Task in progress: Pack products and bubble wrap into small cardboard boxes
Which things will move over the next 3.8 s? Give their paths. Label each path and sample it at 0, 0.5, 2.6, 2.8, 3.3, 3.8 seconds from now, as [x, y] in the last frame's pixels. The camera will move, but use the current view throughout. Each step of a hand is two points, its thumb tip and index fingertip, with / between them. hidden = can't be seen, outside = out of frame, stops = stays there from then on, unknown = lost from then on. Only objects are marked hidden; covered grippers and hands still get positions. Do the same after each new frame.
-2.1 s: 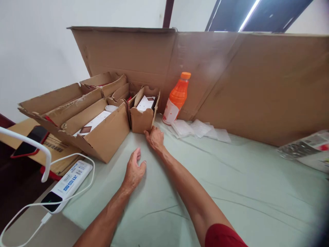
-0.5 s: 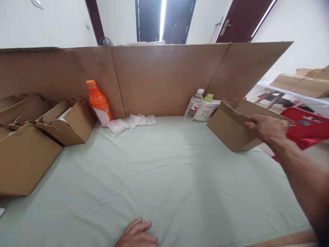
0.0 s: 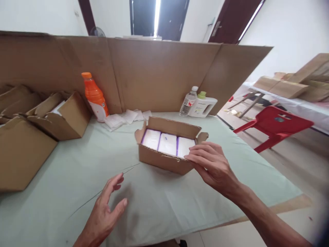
cardboard box of purple-edged tissue packs: [169, 147] [153, 150] hidden [112, 140] [123, 127] [134, 133]
left hand: [123, 199]/[120, 178] [131, 174]/[123, 154] unknown
right hand: [195, 161]/[190, 160] [177, 156]/[173, 158] [172, 149]/[172, 142] [140, 155]/[139, 144] [145, 143]/[144, 135] [162, 144]/[160, 146]

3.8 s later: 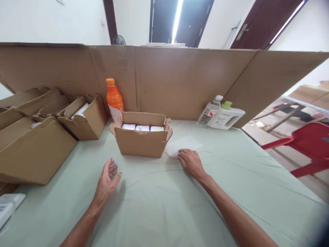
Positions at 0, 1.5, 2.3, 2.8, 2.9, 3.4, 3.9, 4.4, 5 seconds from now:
cardboard box of purple-edged tissue packs: [141, 136] [141, 136] [141, 136] [141, 136] [141, 136] [141, 136] [141, 136] [151, 138] [94, 156]
long bubble wrap sheet: [184, 145] [158, 189] [157, 188] [150, 124] [151, 128] [152, 131] [155, 133] [44, 147] [44, 147]
left hand: [119, 170]/[111, 158] [143, 199]/[149, 194] [127, 181]/[124, 162] [125, 125]/[129, 128] [125, 129]/[126, 134] [136, 129]/[143, 130] [140, 130]/[142, 132] [134, 150]/[130, 139] [85, 197]/[68, 184]
right hand: [178, 156]/[175, 158] [175, 191]/[170, 184] [183, 179]/[179, 162] [173, 122]/[171, 125] [176, 126]/[173, 129] [169, 130]/[164, 134] [165, 123]/[169, 130] [169, 148]/[171, 144] [119, 149]/[119, 140]

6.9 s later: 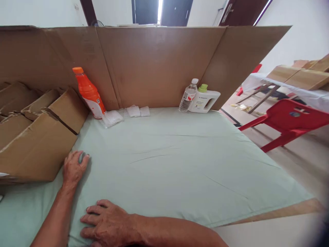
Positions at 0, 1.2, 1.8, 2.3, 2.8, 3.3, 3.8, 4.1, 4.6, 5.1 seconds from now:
long bubble wrap sheet: [12, 145] [12, 145] [12, 145] [12, 145] [12, 145] [12, 145] [12, 145] [12, 145] [14, 152] [99, 103]
folded bubble wrap stack: [112, 119] [112, 119] [112, 119] [112, 119] [112, 119] [115, 112] [122, 110] [106, 112] [109, 111] [109, 111]
left hand: [86, 155]/[84, 152] [104, 162]/[102, 155] [105, 161]/[102, 154] [116, 192]/[120, 176] [105, 149]/[105, 143] stops
right hand: [90, 245]/[86, 234] [234, 179]/[238, 175] [267, 174]/[271, 179] [181, 154]/[180, 148] [123, 120]/[126, 123] [120, 110]/[123, 111] [125, 107]/[131, 108] [105, 111]/[107, 109] [22, 145]/[24, 139] [106, 98]/[111, 98]

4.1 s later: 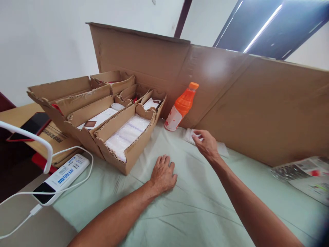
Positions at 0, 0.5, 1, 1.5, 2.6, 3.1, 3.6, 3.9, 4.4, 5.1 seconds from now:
long bubble wrap sheet: [127, 135] [121, 140] [190, 123] [186, 133] hidden hidden hidden hidden hidden hidden
small curled bubble wrap piece: hidden hidden hidden hidden hidden hidden [222, 135] [221, 142] stops
right hand: [194, 136]/[193, 133] [126, 136]/[127, 130] [200, 122]/[201, 123] [183, 133]/[185, 133] [146, 113]/[146, 115] unknown

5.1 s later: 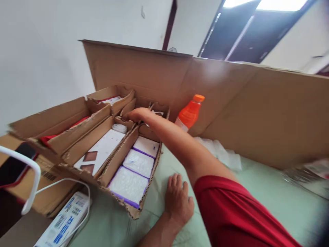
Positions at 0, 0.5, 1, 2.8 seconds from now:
small bubble wrap piece: hidden hidden [138, 116] [215, 156]

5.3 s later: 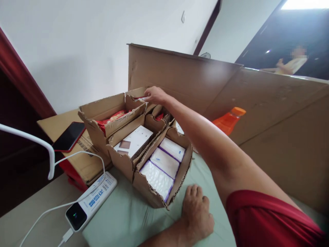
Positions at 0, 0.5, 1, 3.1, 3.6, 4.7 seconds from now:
folded bubble wrap sheet: [142, 99] [142, 99] [273, 137] hidden [288, 180] [288, 180]
narrow folded bubble wrap piece: hidden hidden hidden [123, 107] [282, 152] [284, 185]
right hand: [147, 101]/[146, 98] [145, 106]/[145, 106] [257, 147]/[259, 139] [135, 110]/[135, 107] [287, 164]/[282, 157] [250, 215]/[240, 202]

